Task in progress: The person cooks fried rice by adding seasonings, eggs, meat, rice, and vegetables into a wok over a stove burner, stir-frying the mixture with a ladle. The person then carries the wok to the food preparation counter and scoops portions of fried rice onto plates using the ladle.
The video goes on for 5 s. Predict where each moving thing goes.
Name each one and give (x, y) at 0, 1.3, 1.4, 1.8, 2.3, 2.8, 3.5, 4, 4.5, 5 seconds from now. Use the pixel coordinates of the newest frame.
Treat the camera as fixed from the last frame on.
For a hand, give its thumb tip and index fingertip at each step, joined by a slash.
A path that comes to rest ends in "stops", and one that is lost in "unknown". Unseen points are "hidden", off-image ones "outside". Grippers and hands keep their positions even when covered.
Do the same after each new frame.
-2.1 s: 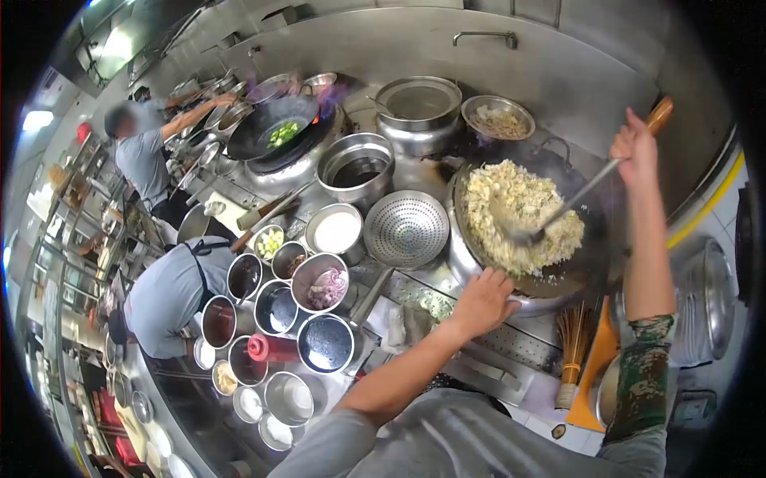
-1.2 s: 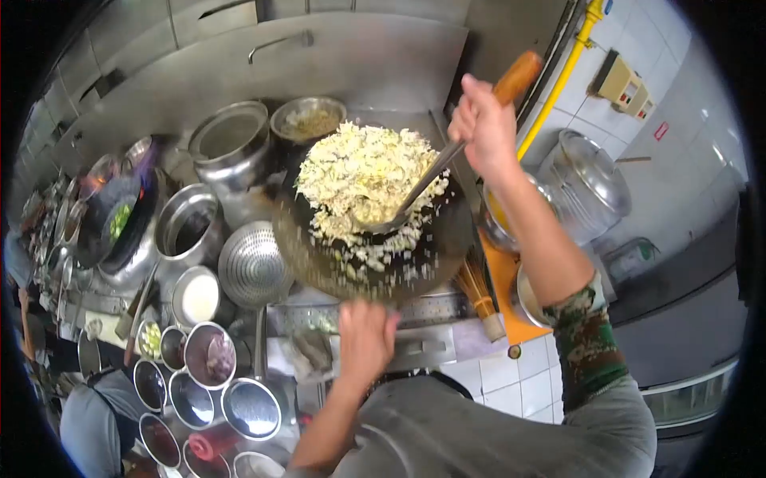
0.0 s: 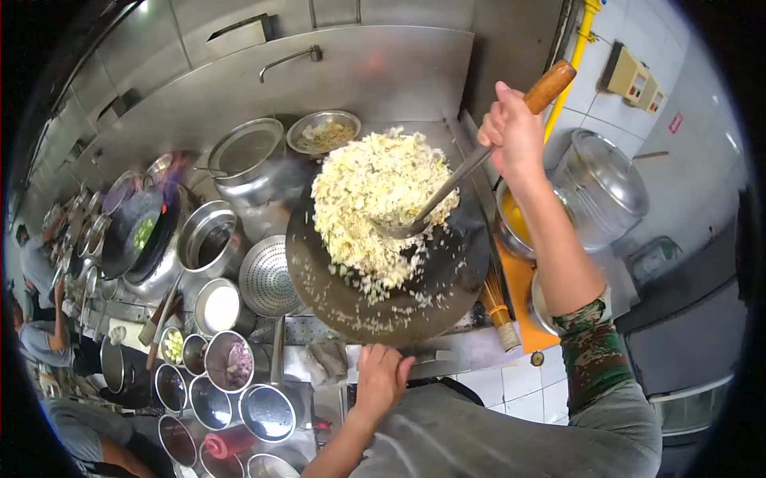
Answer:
black wok with fried rice: (388, 243) (385, 214) (392, 231) (391, 230) (380, 215) (384, 208) (384, 208) (383, 205) (398, 235) (398, 238)
long metal ladle with wooden handle: (457, 177) (435, 169) (457, 181) (465, 177) (486, 148) (424, 155) (437, 253) (446, 242) (478, 269) (475, 264)
grey cloth: (324, 361) (324, 361) (324, 361) (324, 361) (324, 361) (328, 357) (325, 363) (379, 287) (388, 331) (380, 325)
left hand: (409, 346)/(398, 343) (407, 296)/(398, 291) (418, 300)/(409, 298) (411, 328)/(402, 325) (394, 296)/(384, 293) (317, 350)/(291, 336) (322, 360)/(324, 345) (366, 261)/(379, 269) (384, 292)/(396, 290) (380, 307)/(392, 302)
right hand: (494, 82)/(503, 108) (451, 69)/(463, 83) (461, 66)/(475, 81) (493, 82)/(505, 105) (512, 46)/(529, 77) (441, 73)/(457, 96) (485, 265)/(460, 263) (496, 288)/(485, 259) (550, 297)/(532, 272) (542, 302)/(526, 278)

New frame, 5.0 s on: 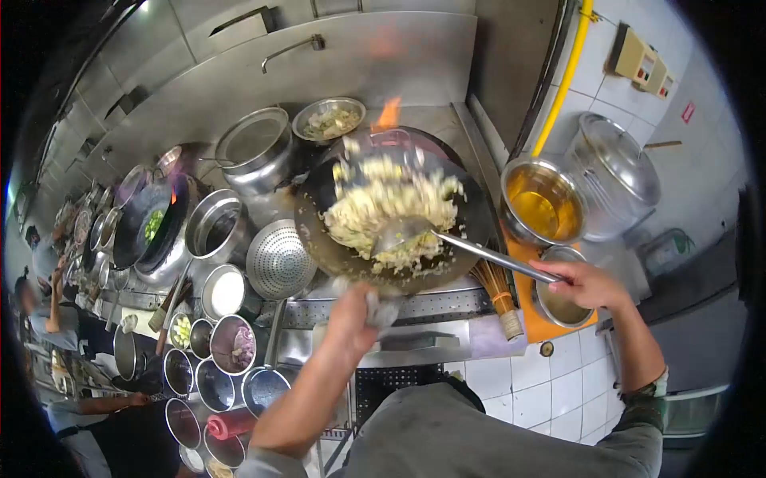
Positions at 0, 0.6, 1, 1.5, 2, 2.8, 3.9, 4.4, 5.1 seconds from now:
black wok with fried rice: (393, 220) (384, 195) (383, 188) (383, 224) (383, 224) (381, 190) stops
long metal ladle with wooden handle: (473, 247) (449, 193) (450, 228) (455, 232) (456, 219) (440, 225) (457, 182) (465, 146) (426, 214)
grey cloth: (377, 308) (389, 276) (389, 269) (397, 340) (391, 348) (375, 265) (333, 345) stops
perforated metal skimmer: (281, 259) (281, 259) (281, 259) (281, 259) (281, 259) (281, 259) (270, 272) (299, 162) (279, 261)
left hand: (375, 290)/(388, 285) (381, 256)/(390, 254) (384, 252)/(394, 251) (393, 319)/(404, 312) (386, 321)/(396, 312) (381, 261)/(384, 259) (310, 358)/(309, 356) (283, 270)/(270, 247) (291, 330)/(287, 325)
right hand: (543, 288)/(525, 263) (504, 247)/(488, 234) (489, 253)/(482, 241) (520, 273)/(506, 245) (514, 283)/(504, 250) (485, 258)/(478, 248) (537, 266)/(528, 233) (538, 205)/(519, 173) (458, 234)/(451, 228)

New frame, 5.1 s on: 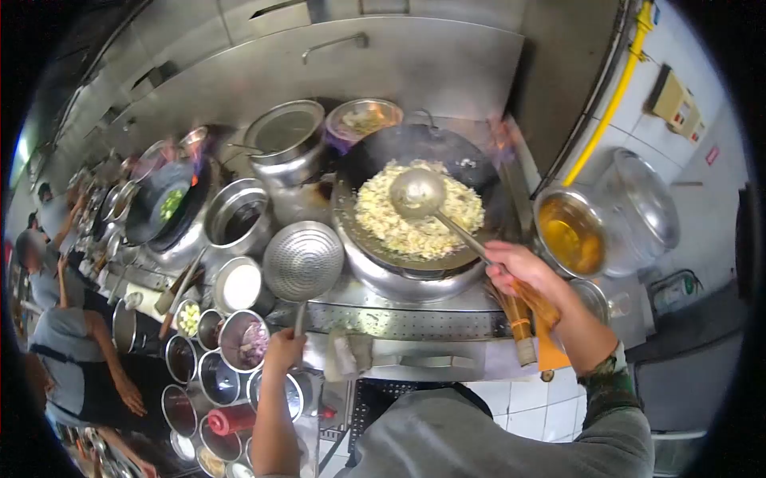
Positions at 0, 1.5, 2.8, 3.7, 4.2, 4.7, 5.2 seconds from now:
black wok with fried rice: (418, 200) (418, 200) (417, 240) (418, 203) (419, 224) (426, 239) (426, 268)
long metal ladle with wooden handle: (464, 235) (469, 222) (505, 253) (472, 242) (487, 250) (534, 218) (510, 308)
grey cloth: (349, 354) (352, 348) (408, 354) (415, 290) (421, 337) (424, 345) (403, 383)
left hand: (308, 334)/(304, 329) (358, 355)/(340, 348) (403, 333)/(409, 321) (413, 268)/(424, 269) (417, 328)/(421, 321) (420, 321)/(425, 312) (406, 362)/(409, 350)
right hand: (494, 260)/(486, 253) (495, 265)/(489, 245) (567, 303)/(556, 277) (502, 278)/(496, 262) (545, 301)/(530, 272) (566, 286)/(563, 251) (533, 319)/(517, 321)

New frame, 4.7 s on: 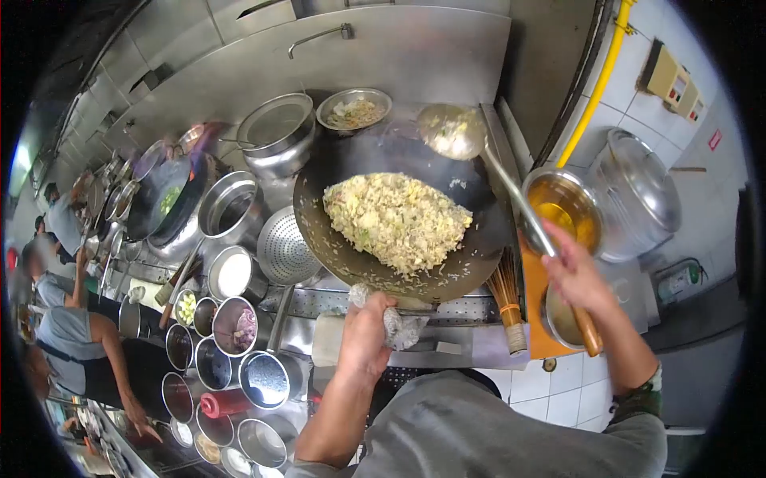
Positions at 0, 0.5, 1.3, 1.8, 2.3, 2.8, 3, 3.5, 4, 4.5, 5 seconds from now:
black wok with fried rice: (401, 219) (403, 254) (388, 276) (262, 349) hidden hidden hidden hidden hidden hidden hidden
long metal ladle with wooden handle: (512, 194) (485, 286) (473, 304) (383, 352) hidden hidden hidden outside hidden hidden outside
grey cloth: (395, 325) (381, 366) (376, 364) (330, 446) outside outside outside outside hidden outside outside
left hand: (390, 300)/(396, 291) (382, 343)/(388, 331) (376, 344)/(390, 336) (312, 431)/(328, 413) outside unknown
right hand: (550, 265)/(547, 228) (510, 299)/(494, 301) (491, 344)/(482, 342) (465, 403)/(445, 396) unknown

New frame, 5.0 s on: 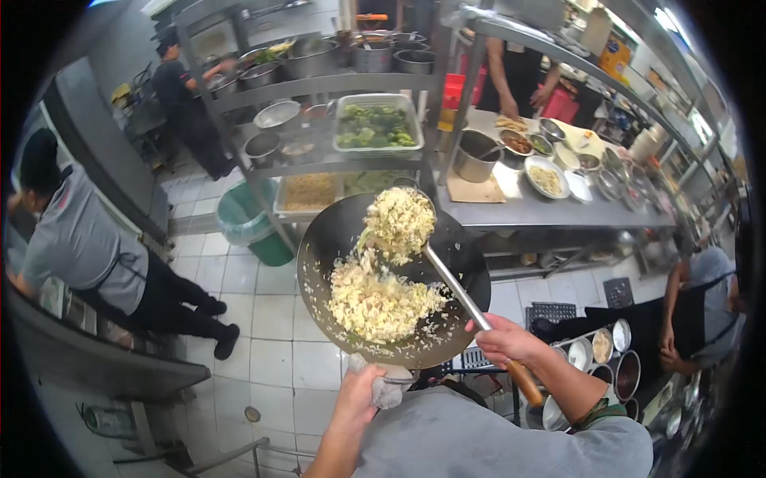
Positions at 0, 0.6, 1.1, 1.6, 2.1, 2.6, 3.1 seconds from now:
black wok with fried rice: (393, 282) (394, 301) (390, 299) (329, 336) (242, 352) (238, 352) (297, 379)
long metal ladle with wooden handle: (452, 284) (450, 333) (514, 277) (517, 258) (323, 366) (315, 386) (334, 399)
grey cloth: (388, 385) (356, 361) (348, 354) (308, 386) (271, 414) (274, 429) (296, 432)
left hand: (381, 367)/(384, 355) (358, 349)/(368, 352) (349, 340)/(359, 342) (278, 389)/(291, 388) (264, 406)/(273, 400) (272, 424)/(270, 410) (290, 422)/(298, 416)
right hand: (483, 335)/(473, 330) (456, 363)/(449, 358) (502, 295)/(503, 298) (499, 296)/(507, 290) (350, 421)/(348, 407) (338, 428)/(338, 417) (348, 434)/(347, 427)

